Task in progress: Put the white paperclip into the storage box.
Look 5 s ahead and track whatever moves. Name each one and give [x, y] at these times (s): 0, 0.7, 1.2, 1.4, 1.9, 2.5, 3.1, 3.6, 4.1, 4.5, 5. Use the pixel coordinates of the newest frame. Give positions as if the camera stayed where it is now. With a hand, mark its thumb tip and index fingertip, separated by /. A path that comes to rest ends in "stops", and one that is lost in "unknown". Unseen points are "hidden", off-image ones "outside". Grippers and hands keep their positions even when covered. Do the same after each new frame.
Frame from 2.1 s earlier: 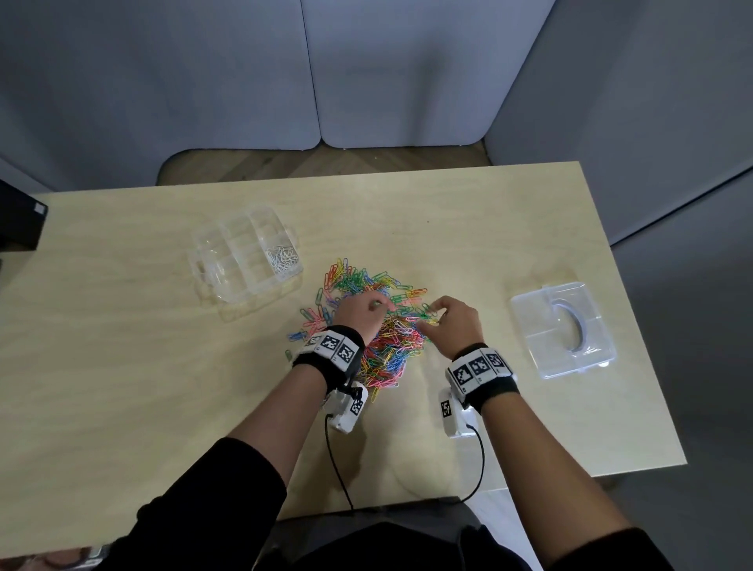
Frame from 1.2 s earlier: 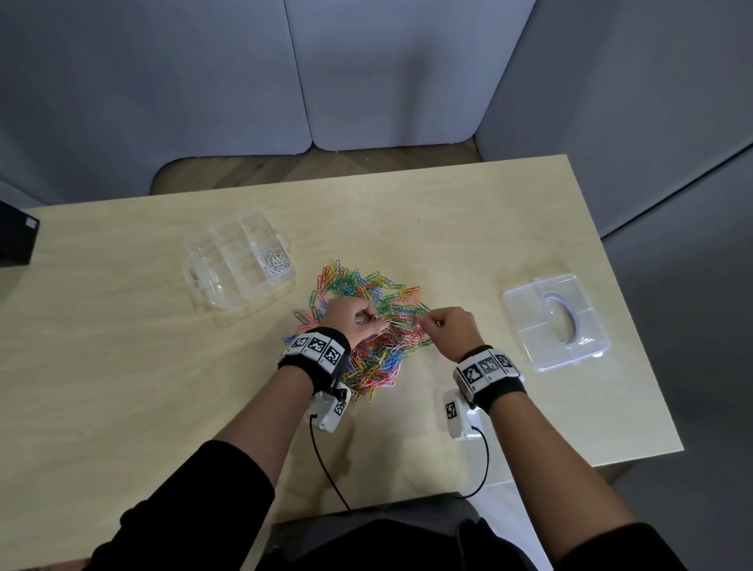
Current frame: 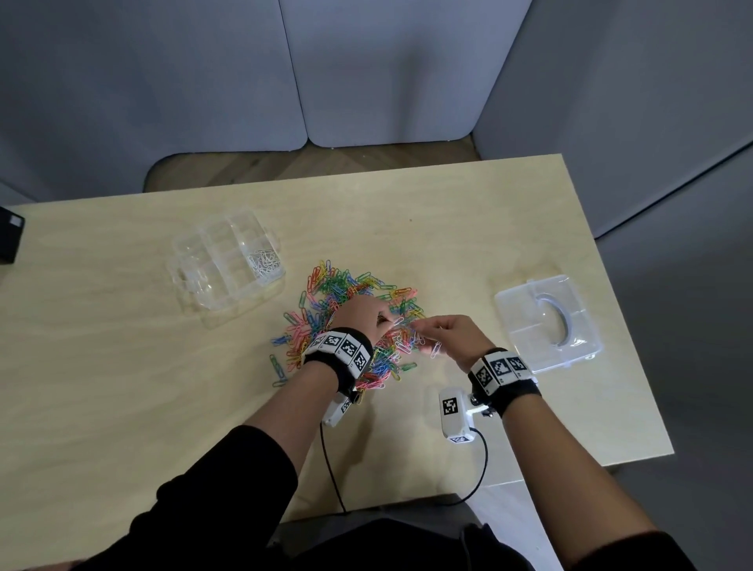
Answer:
bunch of white paperclips: [433, 347] [434, 328] [434, 338] [441, 346] [423, 290] [457, 338] [436, 341] [412, 341] [423, 347] [414, 336] [426, 337]
left hand: [393, 322]/[391, 321] [386, 305]/[378, 317] [406, 320]/[397, 318] [386, 319]/[384, 325] [364, 317]/[358, 318] [391, 316]/[383, 318] [375, 338]/[374, 339] [350, 334]/[370, 350] [369, 358]/[372, 359] [379, 344]/[385, 341] [381, 343]/[379, 343]
right hand: [415, 329]/[413, 330] [427, 296]/[411, 313] [432, 303]/[413, 323] [421, 310]/[418, 325] [406, 293]/[409, 297] [434, 354]/[440, 347] [429, 344]/[423, 335] [396, 350]/[402, 349] [414, 342]/[406, 341] [403, 341]/[407, 337] [415, 342]/[419, 345]

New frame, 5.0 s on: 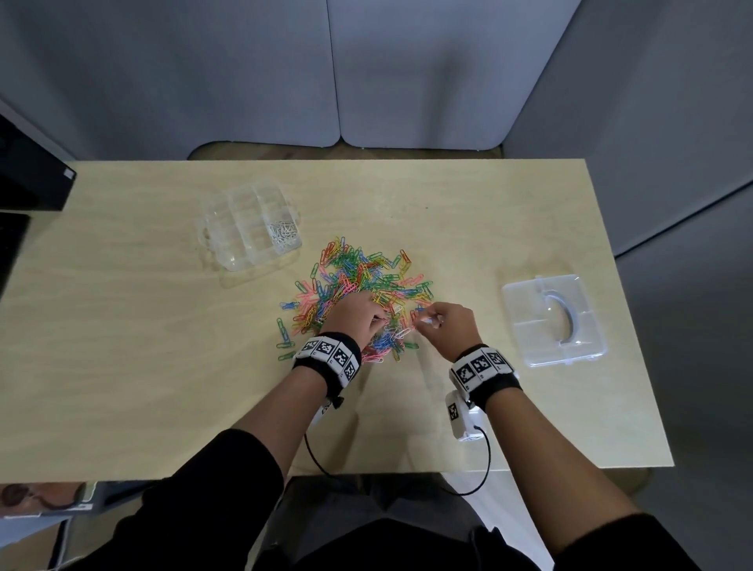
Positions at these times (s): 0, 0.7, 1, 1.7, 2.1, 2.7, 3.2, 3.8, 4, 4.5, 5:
bunch of white paperclips: [428, 319] [425, 326] [388, 285] [307, 195] [281, 230] stops
left hand: [383, 318]/[381, 318] [369, 295]/[362, 311] [304, 255]/[304, 270] [272, 220]/[281, 202] [233, 230]/[242, 203] [241, 281]/[260, 268] [373, 318]/[374, 311] [354, 301]/[365, 292] [380, 310]/[382, 307] [352, 295]/[356, 302] [374, 308]/[370, 313]
right hand: [417, 322]/[420, 325] [418, 318]/[425, 319] [377, 269]/[373, 286] [309, 189]/[295, 200] [275, 212]/[280, 220] [292, 214]/[283, 204] [402, 319]/[398, 313] [390, 309]/[397, 307] [400, 302]/[396, 306] [419, 311]/[416, 308] [426, 314]/[419, 304]

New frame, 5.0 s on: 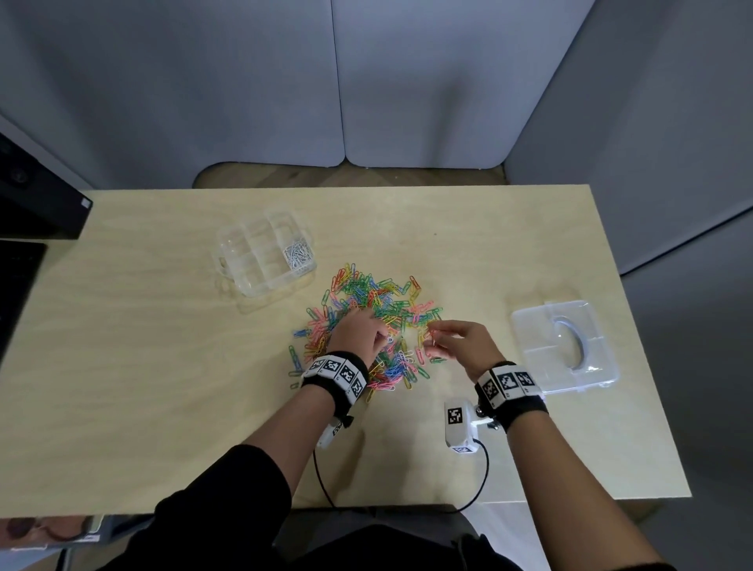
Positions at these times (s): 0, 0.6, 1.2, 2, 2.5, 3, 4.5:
bunch of white paperclips: hidden [437, 347] [441, 346] [427, 347] [426, 349] [428, 351] [408, 370]
left hand: [386, 335]/[382, 341] [387, 335]/[383, 336] [373, 333]/[383, 325] [389, 328]/[384, 335] [376, 332]/[372, 332] [390, 348]/[391, 359] [352, 354]/[365, 352]
right hand: [438, 341]/[431, 331] [429, 351]/[422, 339] [432, 346]/[425, 337] [422, 354]/[418, 352] [419, 341]/[416, 339] [428, 339]/[423, 330] [390, 373]/[398, 373]

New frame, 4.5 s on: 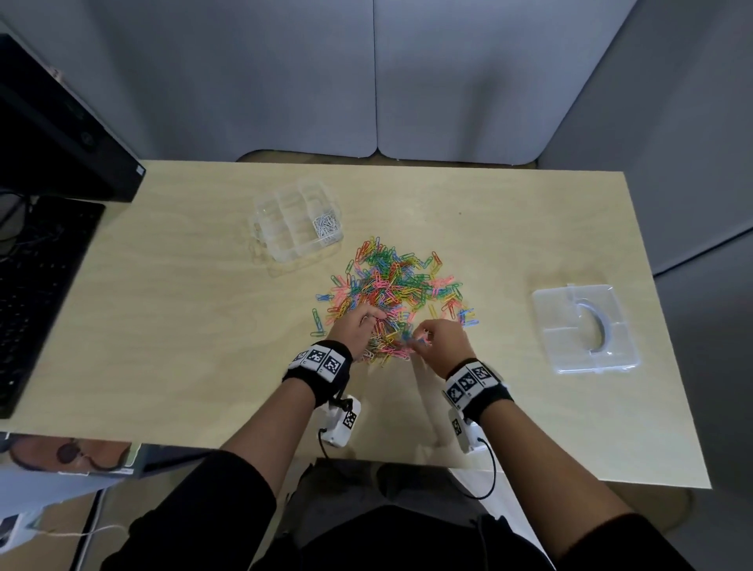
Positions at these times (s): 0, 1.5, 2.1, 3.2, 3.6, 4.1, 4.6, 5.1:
bunch of white paperclips: [424, 338] [426, 341] hidden [412, 335] [418, 328] [420, 331] [419, 302] [427, 313]
small bunch of white paperclips: hidden [393, 346] hidden [349, 314] [369, 313] [355, 306] [357, 306] [360, 318]
left hand: [371, 317]/[384, 317] [405, 348]/[404, 349] [393, 330]/[386, 339] [363, 311]/[367, 310] [382, 316]/[375, 314] [376, 306]/[371, 307] [384, 307]/[382, 311] [375, 331]/[368, 329]
right hand: [406, 339]/[414, 341] [410, 348]/[417, 344] [419, 349]/[422, 349] [396, 335]/[401, 337] [405, 325]/[406, 328] [403, 308]/[403, 317] [393, 293]/[396, 306] [421, 296]/[418, 304]

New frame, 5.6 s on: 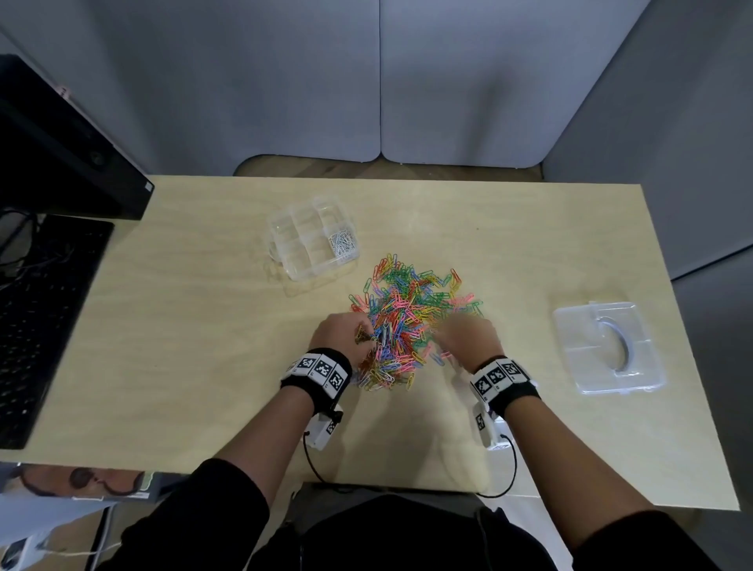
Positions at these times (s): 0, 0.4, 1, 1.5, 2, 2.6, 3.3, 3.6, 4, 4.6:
bunch of white paperclips: [449, 343] [447, 347] [386, 382] [393, 380] [381, 367] [385, 371] [379, 365] [388, 357] [399, 352] [410, 341]
small bunch of white paperclips: [362, 333] [380, 371] [360, 374] [343, 377] [344, 371] [343, 369] [343, 367] [345, 366] hidden hidden
left hand: [373, 342]/[370, 339] [391, 379]/[389, 370] [355, 341]/[347, 352] [338, 366]/[348, 361] [361, 386]/[350, 385] [370, 366]/[357, 375] [356, 384]/[350, 377] [357, 376]/[355, 370] [378, 365]/[373, 354] [374, 358]/[375, 363]
right hand: [437, 334]/[443, 335] [439, 337]/[439, 341] [376, 395]/[377, 389] [385, 362]/[386, 364] [368, 378]/[375, 373] [374, 383]/[379, 379] [363, 371]/[370, 369] [383, 362]/[382, 367] [387, 360]/[391, 363] [403, 341]/[403, 341]

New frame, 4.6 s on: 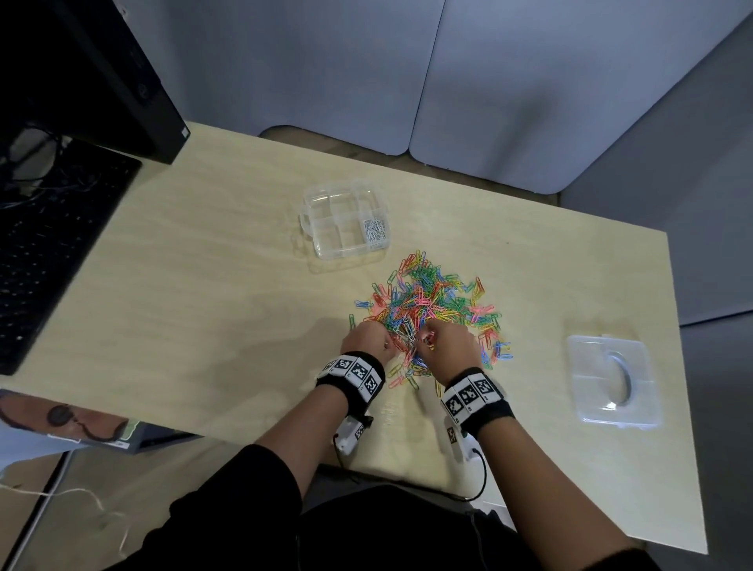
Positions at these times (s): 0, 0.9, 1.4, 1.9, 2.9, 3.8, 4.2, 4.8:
bunch of white paperclips: [428, 339] hidden hidden [445, 333] [448, 359] [440, 356] [442, 357] [432, 364]
small bunch of white paperclips: hidden hidden hidden hidden hidden [399, 331] [394, 328] [391, 361]
left hand: [389, 349]/[391, 355] [376, 328]/[368, 339] [383, 314]/[397, 316] [414, 318]/[411, 318] [395, 328]/[390, 341] [411, 332]/[399, 340] [405, 327]/[399, 334] [401, 371]/[407, 370]
right hand: [422, 338]/[421, 338] [416, 312]/[417, 324] [435, 322]/[436, 327] [420, 331]/[425, 334] [433, 341]/[424, 340] [424, 358]/[425, 363] [428, 360]/[428, 364] [414, 367]/[418, 366]

